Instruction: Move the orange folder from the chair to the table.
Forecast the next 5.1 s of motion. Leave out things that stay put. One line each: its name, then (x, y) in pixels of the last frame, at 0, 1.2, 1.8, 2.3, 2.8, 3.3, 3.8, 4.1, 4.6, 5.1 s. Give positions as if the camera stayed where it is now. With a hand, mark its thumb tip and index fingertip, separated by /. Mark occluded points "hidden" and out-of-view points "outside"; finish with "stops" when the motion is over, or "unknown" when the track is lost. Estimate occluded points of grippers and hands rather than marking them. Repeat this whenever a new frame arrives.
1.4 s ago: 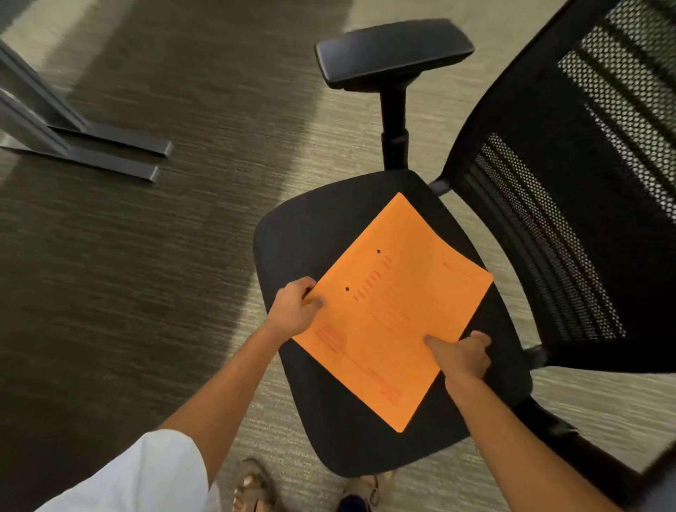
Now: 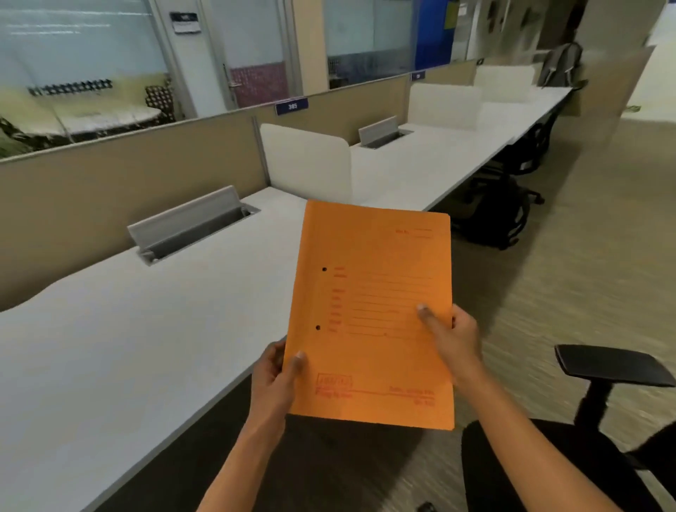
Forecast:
orange folder: (374, 314) (145, 284) (109, 288) (84, 279) (77, 275) (82, 279) (92, 285) stops
left hand: (301, 347)/(297, 345) (61, 342)/(47, 347) (38, 335)/(15, 340) (16, 316)/(2, 315) (22, 303)/(9, 304) (34, 306)/(25, 303) (52, 321)/(40, 318) (73, 314)/(46, 311) (97, 317)/(68, 309) (93, 318)/(64, 311)
right hand: (420, 304)/(423, 307) (189, 245)/(207, 226) (148, 253)/(163, 235) (120, 263)/(137, 251) (120, 268)/(124, 260) (119, 269)/(125, 262) (129, 282)/(139, 271) (132, 280)/(141, 273) (126, 298)/(138, 286) (124, 303)/(139, 290)

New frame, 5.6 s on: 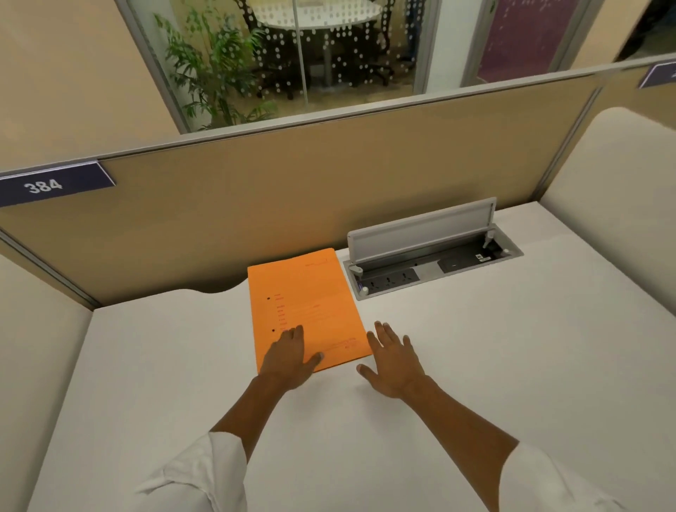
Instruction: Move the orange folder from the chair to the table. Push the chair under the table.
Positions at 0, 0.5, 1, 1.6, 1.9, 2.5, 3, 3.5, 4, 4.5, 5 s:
left hand: (321, 350)/(298, 326) (444, 424)/(424, 401) outside unknown
right hand: (358, 362)/(371, 328) (487, 427)/(504, 405) outside unknown

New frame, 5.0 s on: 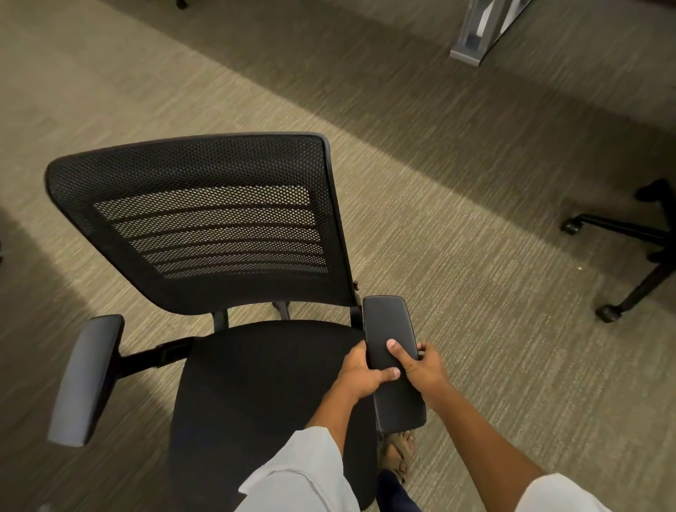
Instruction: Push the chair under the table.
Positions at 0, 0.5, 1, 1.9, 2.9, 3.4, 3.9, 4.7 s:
black mesh-back office chair: (269, 322) (269, 322) (269, 322) (269, 322) (269, 322) (269, 322) (269, 322) (277, 305)
left hand: (400, 374)/(382, 348) (397, 389)/(380, 367) (354, 388)/(331, 363) (106, 334)/(103, 350) (142, 335)/(136, 350) (152, 337)/(145, 351) (129, 303)/(112, 309) (181, 132)/(119, 209)
right hand: (387, 345)/(407, 352) (388, 367)/(404, 373) (389, 354)/(406, 359) (131, 350)/(152, 335) (133, 357)/(144, 345) (134, 356)/(150, 339) (105, 246)/(118, 230) (240, 195)/(227, 132)

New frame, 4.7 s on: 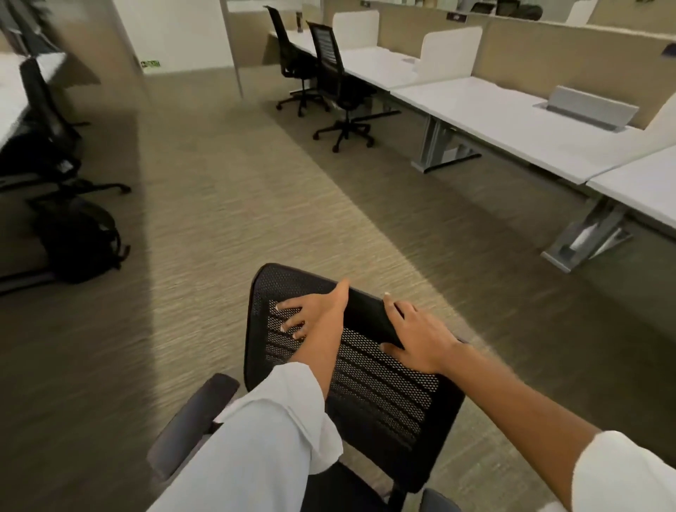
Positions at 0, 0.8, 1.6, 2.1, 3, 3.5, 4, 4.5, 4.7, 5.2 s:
black mesh-back office chair: (338, 438) (299, 450) outside outside outside outside outside outside outside outside
left hand: (350, 279)/(278, 311) (326, 311)/(250, 335) outside outside unknown
right hand: (378, 346)/(386, 294) (389, 393)/(369, 354) outside outside outside outside unknown

